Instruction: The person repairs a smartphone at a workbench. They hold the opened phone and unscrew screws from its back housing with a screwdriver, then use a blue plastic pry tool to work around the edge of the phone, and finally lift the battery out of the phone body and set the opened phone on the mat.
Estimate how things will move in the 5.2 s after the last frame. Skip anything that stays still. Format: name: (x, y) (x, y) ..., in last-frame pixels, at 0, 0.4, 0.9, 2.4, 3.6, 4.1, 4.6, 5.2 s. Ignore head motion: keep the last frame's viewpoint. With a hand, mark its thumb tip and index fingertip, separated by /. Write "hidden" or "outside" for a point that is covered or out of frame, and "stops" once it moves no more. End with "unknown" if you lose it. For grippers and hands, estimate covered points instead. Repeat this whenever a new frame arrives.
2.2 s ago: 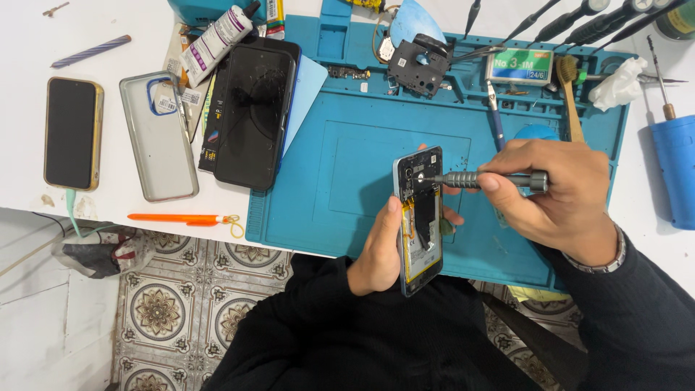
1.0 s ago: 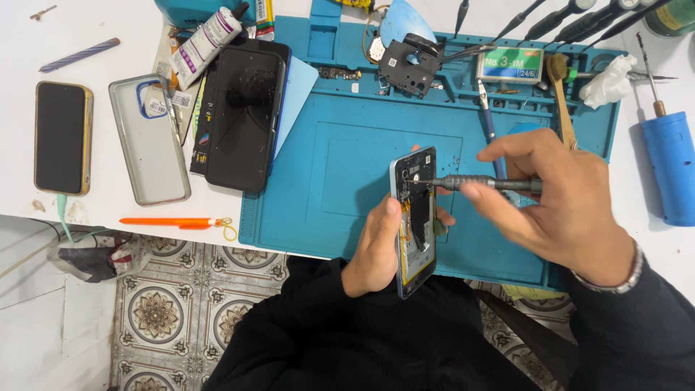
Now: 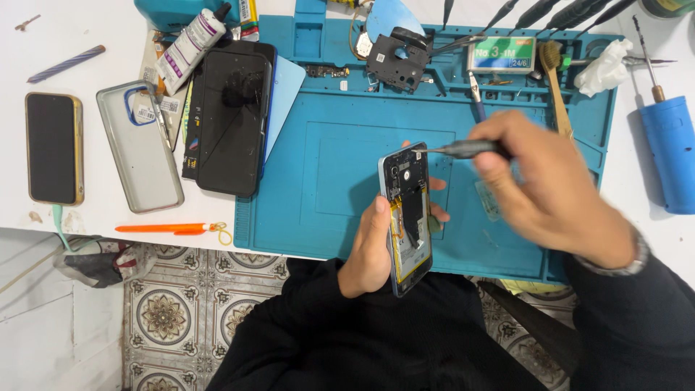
opened smartphone: (407, 219) (410, 221) (416, 224) (406, 218) (377, 207) (364, 196) (335, 199) (348, 197)
gray metal precision screwdriver: (474, 149) (430, 217) (432, 230) (425, 210) (444, 174) (457, 153) (455, 209) (450, 201)
left hand: (375, 198)/(421, 174) (388, 208)/(404, 159) (414, 222)/(420, 156) (395, 200)/(415, 178) (331, 181)/(393, 156) (316, 181)/(368, 142) (277, 211)/(314, 146) (291, 196)/(340, 146)
right hand: (468, 159)/(469, 145) (406, 192)/(411, 175) (414, 198)/(425, 182) (403, 188)/(409, 173) (451, 183)/(450, 159) (462, 170)/(462, 147) (457, 229)/(448, 202) (462, 216)/(456, 190)

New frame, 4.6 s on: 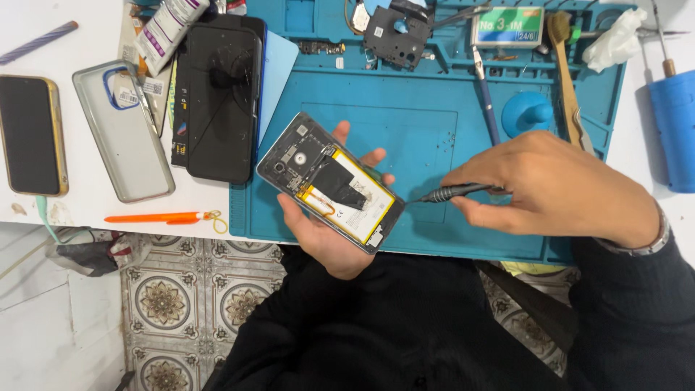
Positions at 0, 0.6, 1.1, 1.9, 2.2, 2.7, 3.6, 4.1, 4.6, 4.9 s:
opened smartphone: (331, 182) (345, 180) (349, 179) (381, 189) (376, 207) (354, 186) (359, 192) (378, 183) (382, 195) (381, 195)
gray metal precision screwdriver: (456, 191) (452, 183) (536, 63) (546, 77) stops
clear plastic pick: (497, 185) (497, 185) (497, 185) (502, 164) (491, 134) (463, 130) (454, 138) (415, 191) (421, 206) (422, 205)
left hand: (272, 197)/(308, 128) (286, 181)/(335, 127) (296, 171)/(347, 123) (353, 196)/(352, 163) (361, 200)/(354, 168) (268, 186)/(325, 136) (287, 219)/(318, 144) (371, 209)/(368, 142) (410, 231)/(381, 178) (414, 226)/(384, 181)
right hand: (457, 212)/(448, 184) (462, 198)/(456, 171) (560, 87)/(568, 69) (500, 172)/(525, 150) (501, 131)/(502, 114) (466, 140)/(477, 112) (457, 141)/(473, 142) (410, 201)/(419, 190) (419, 218)/(430, 206) (421, 220)/(424, 204)

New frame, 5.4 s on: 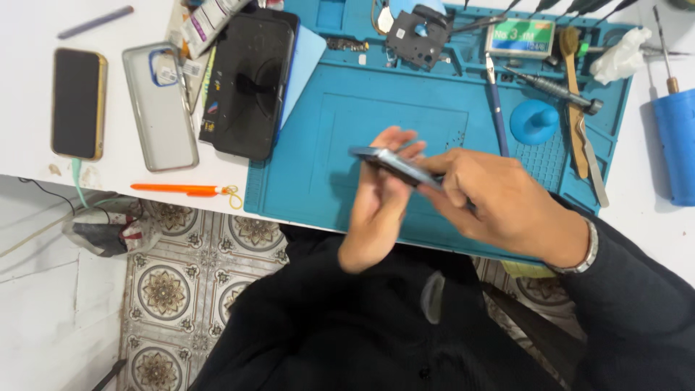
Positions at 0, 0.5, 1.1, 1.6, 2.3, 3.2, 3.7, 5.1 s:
opened smartphone: (404, 171) (431, 139) (427, 137) (426, 137) (426, 137) (424, 134) (410, 173) (394, 185)
blue plastic pry tool: (413, 5) (413, 5) (413, 5) (413, 5) (413, 5) (413, 5) hidden (450, 171)
left hand: (399, 181)/(392, 135) (393, 260)/(398, 233) (320, 240)/(331, 218) (324, 245)/(317, 250) (419, 313)/(423, 304) (429, 173)/(421, 103) (410, 184)/(422, 137) (401, 195)/(419, 173)
right hand: (421, 195)/(464, 192) (442, 131)/(465, 124) (419, 142)/(441, 88) (406, 176)/(441, 84) (418, 175)/(443, 81) (406, 156)/(453, 59) (398, 2)/outside (448, 156)/(448, 152)

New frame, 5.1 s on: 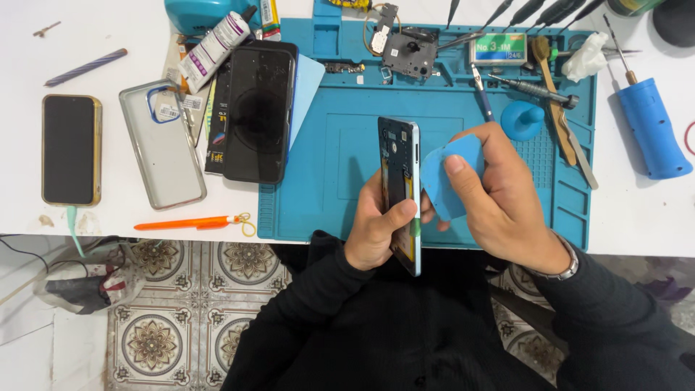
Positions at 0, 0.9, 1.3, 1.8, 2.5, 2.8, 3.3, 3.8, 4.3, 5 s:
opened smartphone: (401, 195) (379, 177) (373, 178) (377, 178) (377, 174) (377, 174) (377, 173) (375, 164) (375, 156) (377, 154)
blue plastic pry tool: (452, 176) (431, 222) (424, 244) (477, 217) (471, 210) (469, 211) (469, 211) (451, 229) (437, 220) (438, 209)
left hand: (412, 203)/(421, 182) (380, 177)/(389, 168) (375, 176)/(381, 169) (378, 183)/(383, 174) (379, 178)/(384, 171) (381, 176)/(385, 168) (382, 177)/(385, 165) (359, 169)/(369, 147) (355, 165)/(373, 141) (357, 161)/(375, 135)
right hand: (453, 161)/(450, 158) (426, 218)/(428, 207) (412, 238)/(423, 227) (481, 201)/(481, 204) (477, 192)/(475, 197) (474, 192)/(474, 196) (473, 194)/(472, 198) (444, 224)/(457, 211) (431, 220)/(442, 209) (435, 211)/(445, 199)

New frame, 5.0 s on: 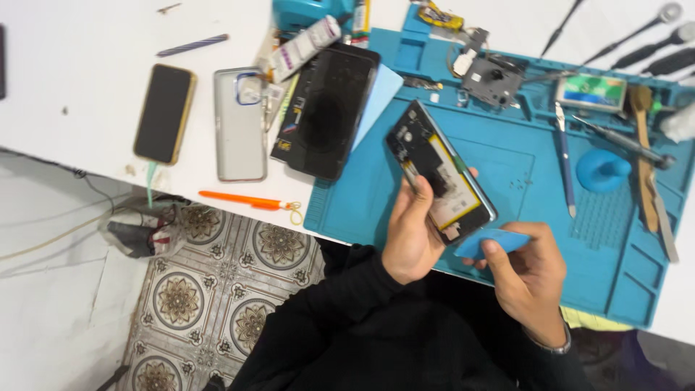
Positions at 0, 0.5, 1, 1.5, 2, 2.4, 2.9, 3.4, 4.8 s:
opened smartphone: (440, 174) (453, 172) (461, 174) (446, 175) (442, 177) (445, 177) (447, 177) (432, 172) (448, 212)
blue plastic pry tool: (491, 242) (493, 242) (490, 248) (488, 251) (485, 253) (487, 256) (476, 256) (510, 269) (513, 279)
left hand: (419, 176)/(441, 154) (428, 175)/(450, 153) (440, 180)/(463, 160) (420, 181)/(456, 170) (417, 185)/(450, 174) (422, 186)/(451, 175) (424, 185)/(456, 172) (441, 183)/(448, 150) (458, 232)/(434, 186)
right hand: (486, 243)/(500, 233) (491, 242)/(502, 234) (483, 248)/(497, 244) (486, 252)/(496, 241) (478, 253)/(488, 242) (471, 254)/(479, 243) (467, 249)/(478, 249) (502, 261)/(513, 260) (475, 244)/(525, 256)

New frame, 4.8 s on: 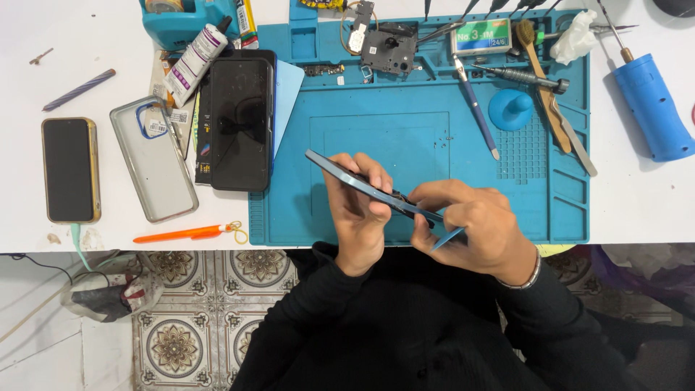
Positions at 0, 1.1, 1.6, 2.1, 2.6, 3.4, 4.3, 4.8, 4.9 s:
opened smartphone: (375, 190) (386, 201) (386, 204) (371, 191) (387, 188) (396, 193) (370, 167) (387, 166) (384, 176)
blue plastic pry tool: (448, 237) (451, 257) (458, 254) (481, 213) (439, 165) (438, 153) (471, 187) (434, 200) (437, 202)
phone back housing frame: (382, 193) (389, 200) (393, 199) (376, 189) (402, 191) (406, 196) (398, 174) (406, 161) (399, 168)
left hand: (387, 207)/(359, 167) (417, 224)/(375, 180) (428, 228)/(382, 184) (368, 219)/(360, 134) (397, 212)/(407, 153) (380, 204)/(404, 177) (327, 175)/(357, 147) (350, 188)/(367, 152) (339, 192)/(332, 147)
right hand: (410, 213)/(451, 213) (406, 221)/(471, 242) (412, 212)/(475, 229) (409, 219)/(480, 191) (382, 181)/(439, 147) (376, 178)/(437, 133) (425, 200)/(463, 177) (394, 225)/(435, 173) (407, 226)/(434, 171)

